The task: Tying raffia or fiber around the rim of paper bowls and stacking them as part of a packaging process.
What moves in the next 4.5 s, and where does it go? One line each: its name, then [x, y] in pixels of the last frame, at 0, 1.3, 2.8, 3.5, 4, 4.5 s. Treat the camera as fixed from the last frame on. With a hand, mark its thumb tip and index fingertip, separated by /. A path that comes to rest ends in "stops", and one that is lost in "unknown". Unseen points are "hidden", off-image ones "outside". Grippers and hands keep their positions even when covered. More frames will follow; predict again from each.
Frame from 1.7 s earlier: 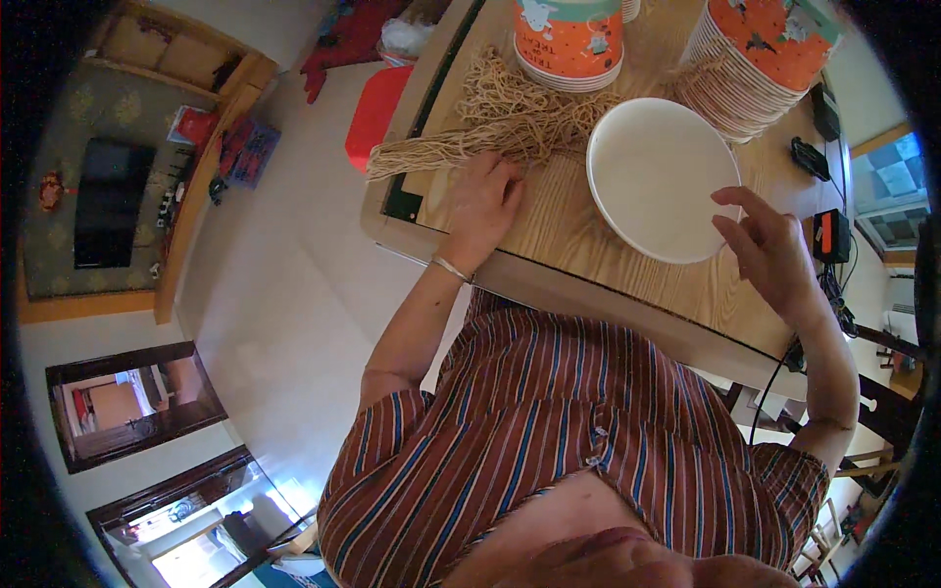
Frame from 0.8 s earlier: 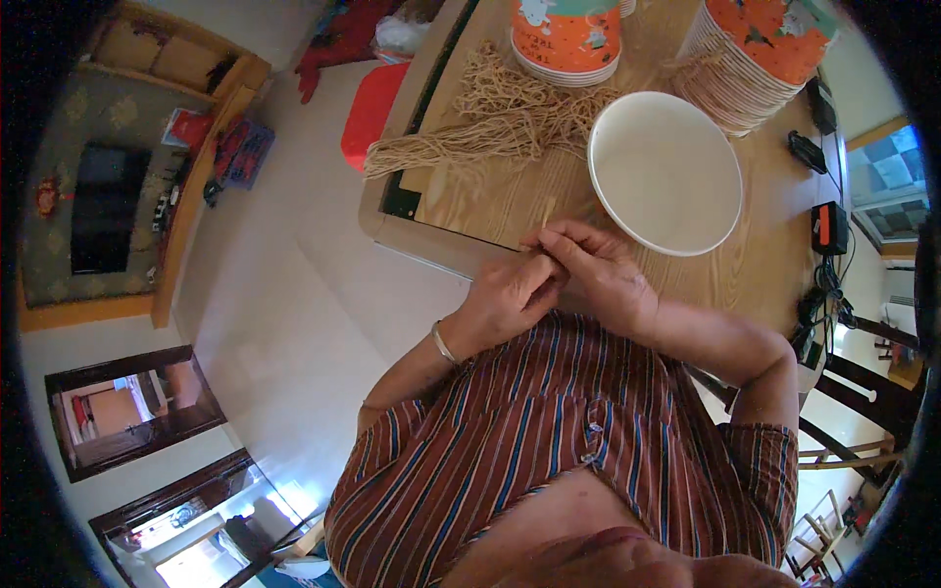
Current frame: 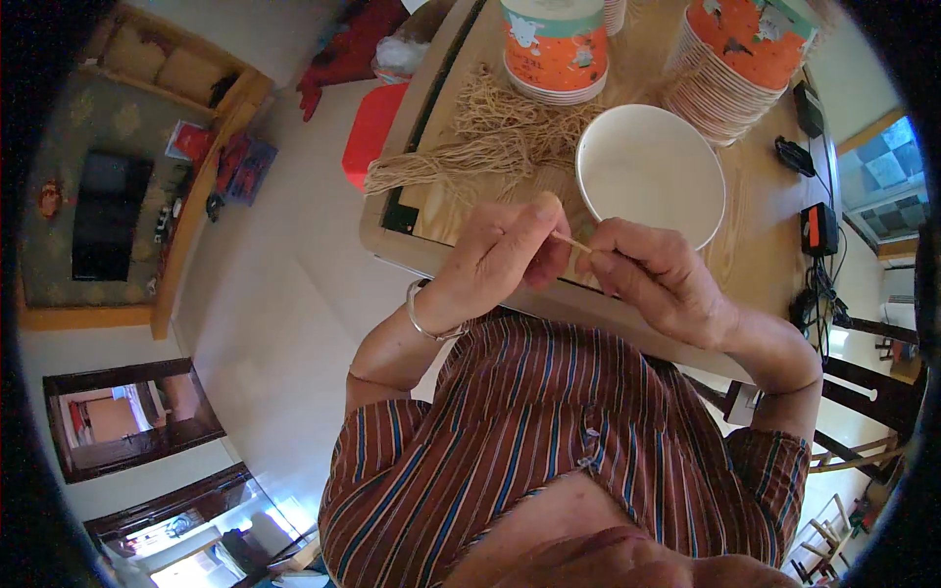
strand of tan twine: [573, 243] [588, 202] [612, 178] [605, 164] stops
left hand: [545, 198]/[555, 261] [580, 194]/[581, 189] [590, 185]/[600, 176] [593, 172]/[598, 161] [588, 164]/[593, 153] [557, 126]/[563, 124]
right hand: [600, 269]/[590, 274] [747, 158]/[745, 136] [629, 195]/[637, 181] [628, 198]/[623, 174] [631, 190]/[629, 181] [620, 172]/[621, 177]

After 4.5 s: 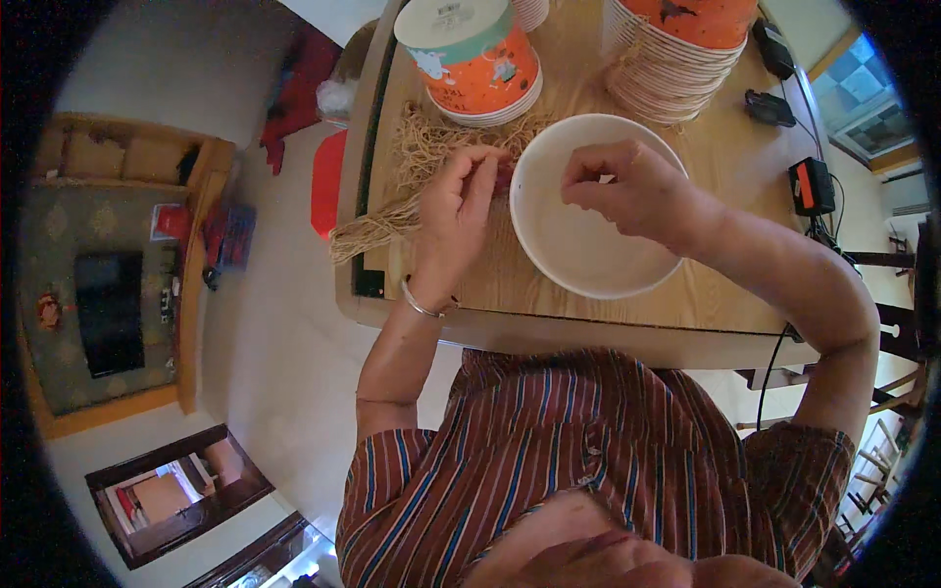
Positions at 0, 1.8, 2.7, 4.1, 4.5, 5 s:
strand of tan twine: [559, 188] [538, 204] [532, 203] [529, 193] [534, 203] [534, 202]
left hand: [492, 164]/[500, 157] [509, 203]/[511, 183] [506, 203]/[509, 183] [507, 187]/[505, 180] [534, 200]/[515, 209] [518, 208]/[515, 203]
right hand: [570, 198]/[573, 202] [542, 202]/[545, 213] [538, 200]/[536, 212] [547, 209]/[546, 212] [548, 211]/[543, 213] [549, 208]/[552, 200]

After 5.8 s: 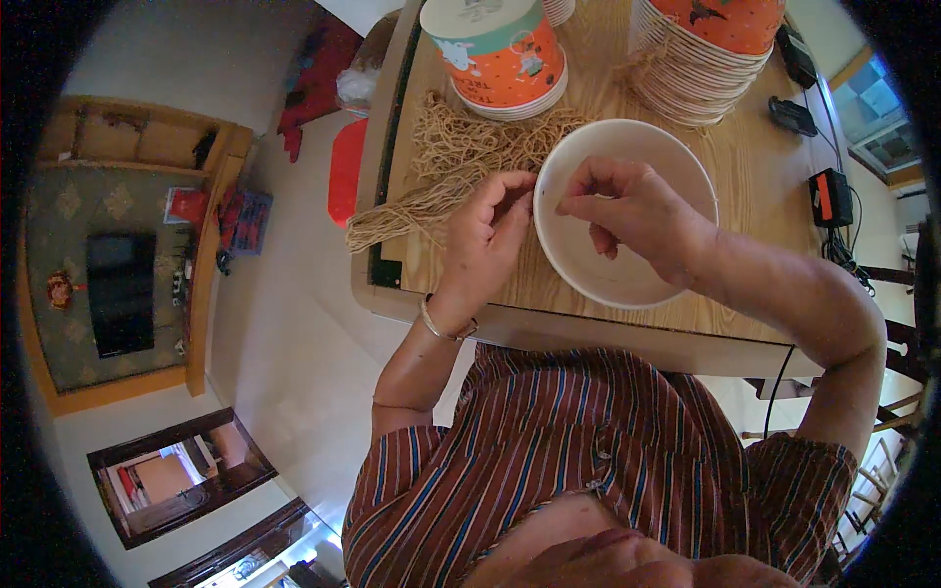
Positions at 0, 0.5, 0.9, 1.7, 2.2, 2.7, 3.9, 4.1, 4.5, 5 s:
white-lined paper bucket: [626, 215] [626, 215] [626, 215] [626, 215] [626, 215] [626, 215] [638, 206] stops
strand of tan twine: [556, 207] [553, 208] [551, 209] [547, 207] [545, 204] [544, 195] [530, 179] [524, 181] [537, 187] [556, 188]
left hand: [526, 200]/[530, 181] [528, 203]/[532, 184] [528, 203]/[532, 184] [529, 204]/[531, 186] [527, 201]/[530, 187] [521, 195]/[520, 187] [510, 158]/[516, 152] [485, 160]/[491, 155] [502, 160]/[507, 152] [582, 154]/[583, 147]
right hand: [564, 208]/[572, 214] [557, 210]/[563, 211] [558, 208]/[561, 210] [553, 207]/[554, 209] [549, 202]/[552, 207] [550, 207]/[553, 213] [575, 212]/[574, 223] [573, 218]/[571, 227] [570, 223]/[569, 227] [588, 228]/[578, 199]

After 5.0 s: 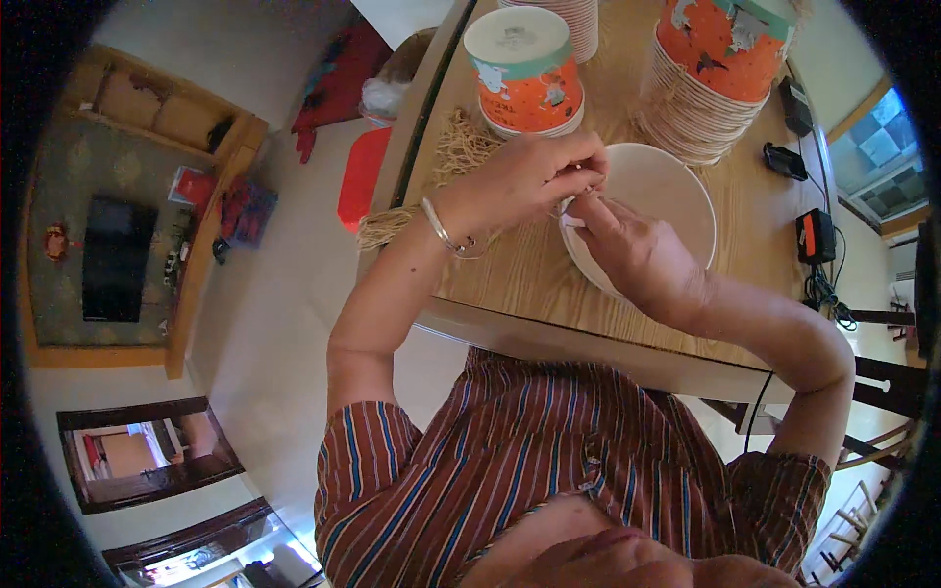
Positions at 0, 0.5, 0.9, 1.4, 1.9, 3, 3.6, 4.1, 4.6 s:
strand of tan twine: [566, 204] [570, 210] [587, 229] [586, 235] [583, 235] [564, 231] [565, 227] [571, 216] [569, 212]
left hand: [592, 176]/[594, 171] [601, 187]/[603, 179] [569, 224]/[575, 202] [569, 260]/[589, 251] [564, 261]/[581, 247] [551, 231]/[552, 219] [551, 221]/[547, 213] [558, 218]/[558, 211] [560, 222]/[560, 214]
right hand: [590, 243]/[584, 216] [597, 235]/[601, 222] [580, 212]/[596, 232] [575, 212]/[590, 238] [574, 212]/[589, 237] [568, 228]/[572, 243] [575, 237]/[576, 228] [582, 221]/[586, 211] [580, 217]/[584, 210]

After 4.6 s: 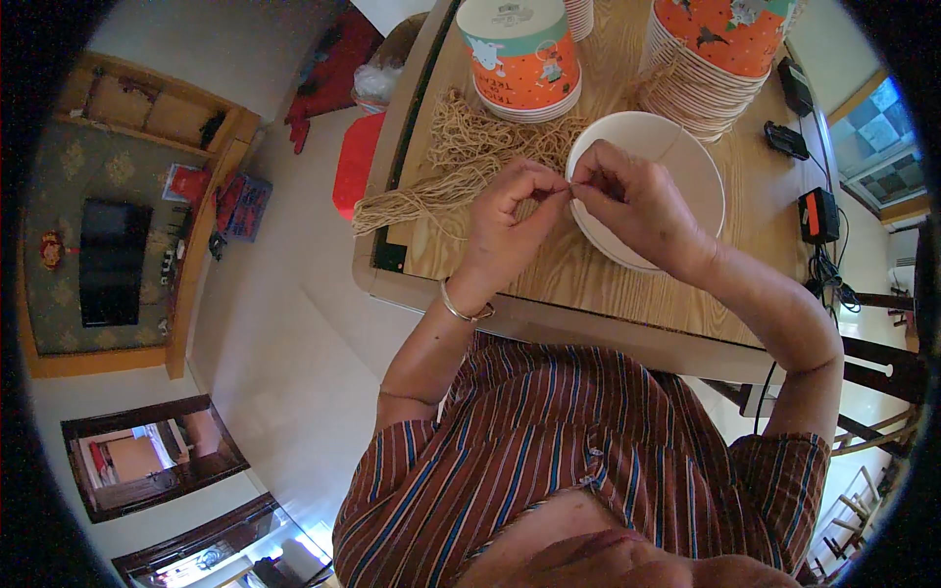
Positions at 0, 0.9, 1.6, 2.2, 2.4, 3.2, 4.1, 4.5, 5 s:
left hand: [560, 199]/[560, 191] [567, 204]/[563, 197] [563, 199]/[564, 191] [562, 198]/[561, 186] [566, 203]/[561, 187] [568, 200]/[564, 192] [566, 191]/[568, 185] [566, 196]/[567, 191] [582, 206]/[575, 197]
right hand: [581, 193]/[585, 185] [587, 193]/[585, 199] [587, 190]/[585, 179] [586, 191]/[588, 196] [587, 190]/[587, 196] [593, 189]/[591, 195] [586, 206]/[593, 195] [591, 194]/[594, 193] [594, 188]/[597, 202]

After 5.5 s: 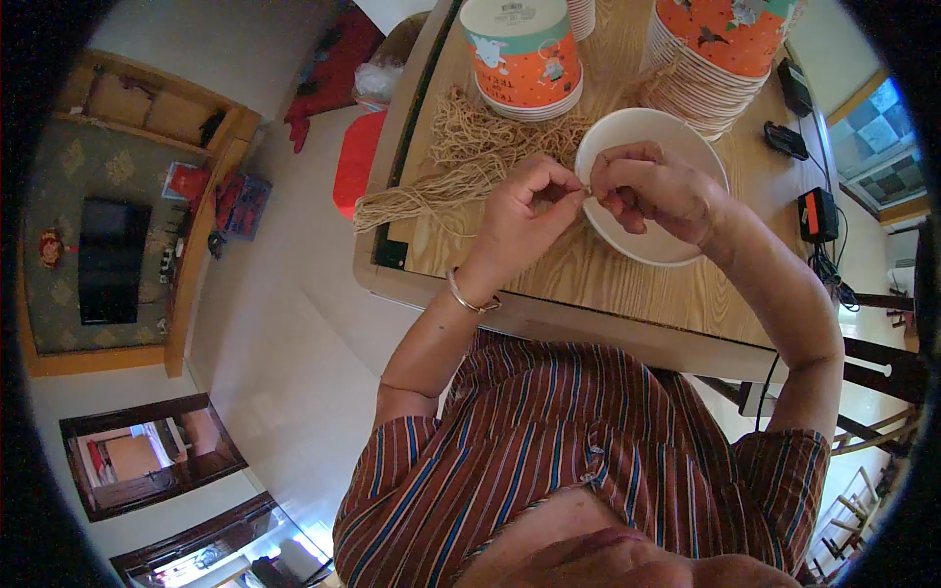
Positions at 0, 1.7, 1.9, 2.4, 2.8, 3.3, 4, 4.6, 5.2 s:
right hand: [600, 179]/[606, 199] [586, 178]/[598, 196] [591, 163]/[604, 193] [593, 194]/[589, 187] [599, 186]/[606, 186] [608, 186]/[610, 184] [593, 174]/[598, 174] [589, 165]/[596, 161] [578, 160]/[585, 156]

